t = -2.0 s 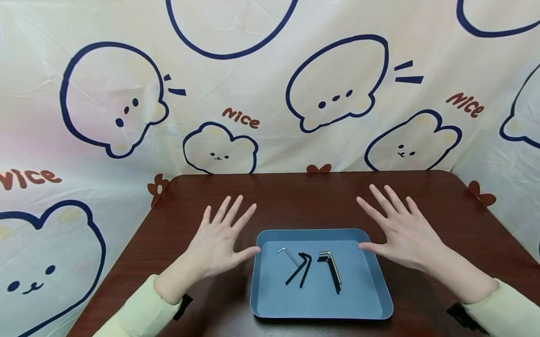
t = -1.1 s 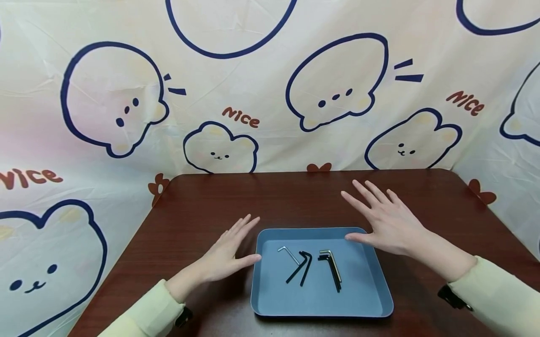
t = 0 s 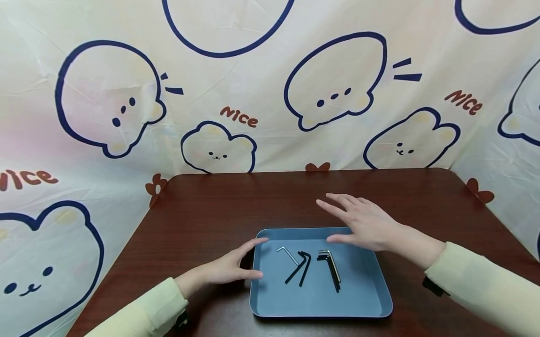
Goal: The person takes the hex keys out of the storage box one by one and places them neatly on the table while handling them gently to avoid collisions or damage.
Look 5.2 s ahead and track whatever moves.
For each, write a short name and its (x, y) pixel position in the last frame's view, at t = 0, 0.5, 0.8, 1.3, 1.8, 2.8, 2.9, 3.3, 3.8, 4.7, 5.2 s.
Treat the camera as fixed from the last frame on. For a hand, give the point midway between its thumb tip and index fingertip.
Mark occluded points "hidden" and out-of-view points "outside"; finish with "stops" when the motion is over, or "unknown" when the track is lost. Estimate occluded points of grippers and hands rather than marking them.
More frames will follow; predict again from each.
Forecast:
right hand: (317, 221) (310, 222) (307, 223) (300, 227) (291, 234) (275, 251) (275, 251) (275, 256) (273, 257) (270, 259) (270, 260)

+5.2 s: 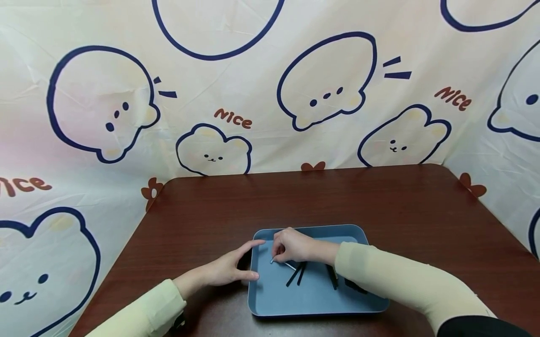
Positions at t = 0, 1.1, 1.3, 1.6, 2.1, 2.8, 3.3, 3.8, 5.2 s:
small silver hex key: (284, 263) (290, 246) (291, 238) (291, 224) (292, 203) (293, 195) (290, 200) (288, 209) (287, 217)
right hand: (268, 260) (272, 242) (273, 234) (275, 220) (277, 198) (279, 188) (279, 193) (277, 202) (276, 211)

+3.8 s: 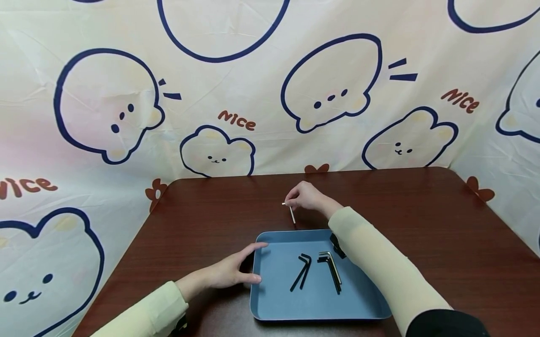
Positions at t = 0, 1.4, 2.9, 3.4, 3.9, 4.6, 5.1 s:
right hand: (280, 204) (279, 213) (277, 207) (282, 198) (288, 198) (305, 200) (302, 212)

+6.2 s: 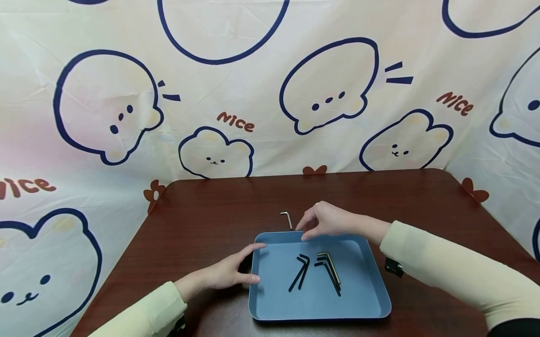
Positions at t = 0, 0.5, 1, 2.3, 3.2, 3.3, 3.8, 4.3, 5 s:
black hex key: (299, 274) (299, 274) (299, 274) (298, 281) (300, 278) (301, 275) (302, 265) (306, 257) (309, 239)
right hand: (293, 236) (292, 250) (297, 261) (285, 268) (286, 263) (285, 261) (287, 255) (289, 247) (293, 229)

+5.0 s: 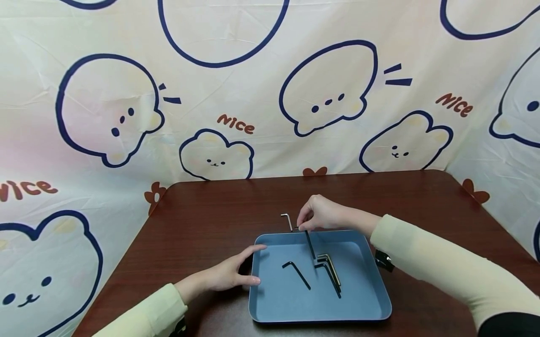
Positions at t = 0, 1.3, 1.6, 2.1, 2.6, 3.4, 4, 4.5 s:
black hex key: (309, 241) (312, 206) (309, 209) (305, 213) (303, 219) stops
right hand: (293, 230) (298, 199) (296, 201) (294, 204) (291, 211) (291, 214) (292, 210) (293, 200)

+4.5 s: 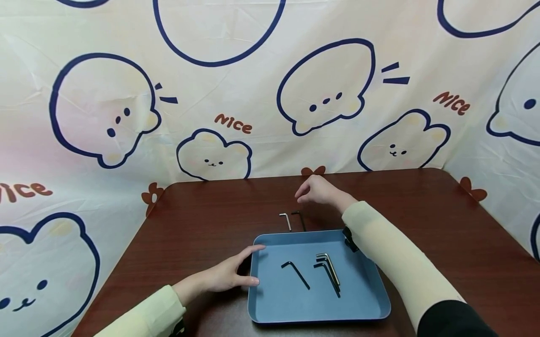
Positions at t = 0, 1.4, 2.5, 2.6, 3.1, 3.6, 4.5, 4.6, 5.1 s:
right hand: (291, 200) (295, 219) (289, 250) (287, 253) (281, 265) (279, 269) (282, 268) (283, 267) (285, 257)

